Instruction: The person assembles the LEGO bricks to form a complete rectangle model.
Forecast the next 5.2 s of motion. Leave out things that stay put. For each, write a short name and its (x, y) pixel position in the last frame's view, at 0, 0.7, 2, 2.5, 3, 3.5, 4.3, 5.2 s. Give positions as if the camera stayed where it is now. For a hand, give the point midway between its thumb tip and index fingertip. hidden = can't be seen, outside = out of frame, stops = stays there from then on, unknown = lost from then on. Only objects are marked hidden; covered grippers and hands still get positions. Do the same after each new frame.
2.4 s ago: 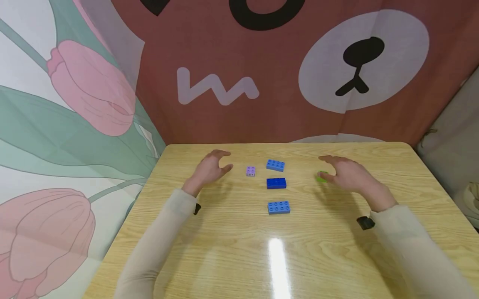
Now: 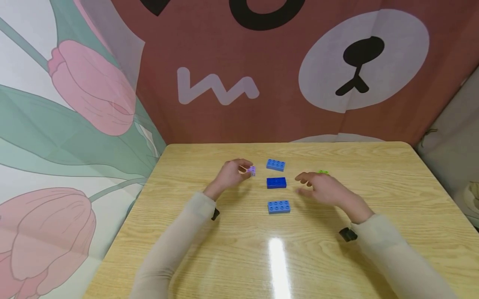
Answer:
light blue LEGO brick: (279, 207) (279, 207) (279, 207) (279, 207) (281, 205) (287, 200) (294, 191) (292, 189)
left hand: (254, 170) (264, 177) (273, 181) (275, 182) (273, 183) (271, 185) stops
right hand: (298, 186) (292, 193) (284, 205) (286, 207) (289, 204) (294, 201) (301, 193) (299, 189)

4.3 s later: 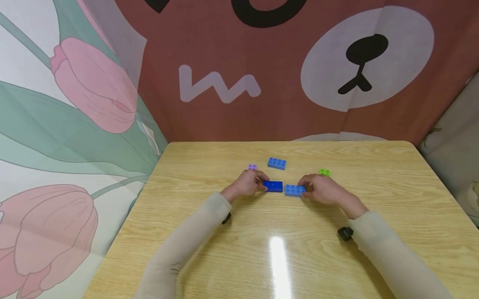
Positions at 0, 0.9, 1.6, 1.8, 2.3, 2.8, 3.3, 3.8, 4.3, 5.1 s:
right hand: (302, 192) (300, 188) (300, 188) (300, 189) (298, 182) (294, 172) (291, 166) (289, 163) (287, 162) (284, 161)

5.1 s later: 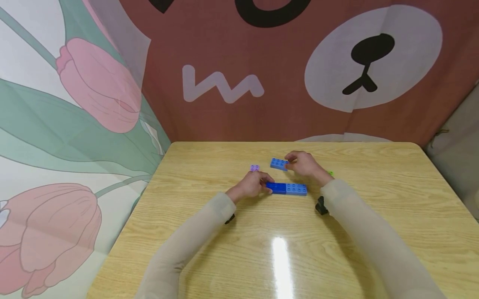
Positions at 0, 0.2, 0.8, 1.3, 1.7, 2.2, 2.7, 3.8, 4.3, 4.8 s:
light blue LEGO brick: (280, 164) (280, 164) (280, 164) (281, 165) (284, 165) (286, 166) (287, 170) (287, 182) stops
right hand: (287, 162) (286, 163) (284, 165) (286, 165) (288, 166) (291, 167) (293, 170) (292, 182) stops

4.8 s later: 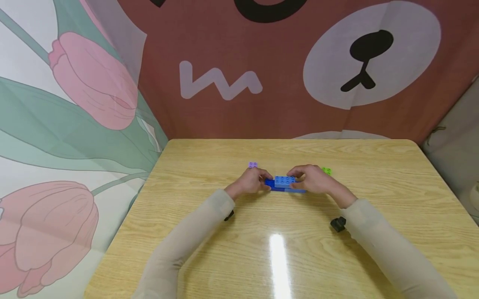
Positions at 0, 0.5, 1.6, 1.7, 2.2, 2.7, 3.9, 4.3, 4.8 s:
right hand: (291, 181) (291, 182) (291, 184) (291, 184) (291, 184) (291, 184) (294, 181) (299, 178) (308, 174)

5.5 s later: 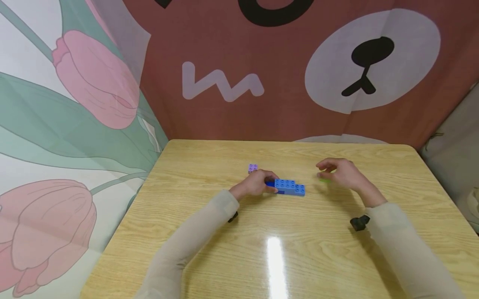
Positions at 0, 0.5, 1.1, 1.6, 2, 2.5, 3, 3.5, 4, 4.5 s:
small lime green LEGO brick: (325, 179) (325, 179) (325, 176) (324, 174) (323, 174) (317, 173) (311, 176) (306, 180) (302, 183) (300, 185)
right hand: (320, 171) (324, 170) (324, 173) (324, 175) (324, 174) (318, 174) (311, 177) (306, 182) (302, 185) (300, 186)

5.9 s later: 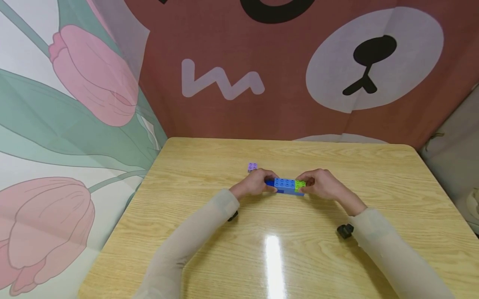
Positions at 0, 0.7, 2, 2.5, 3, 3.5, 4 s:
left hand: (280, 186) (280, 186) (261, 162) (256, 165) (259, 169) stops

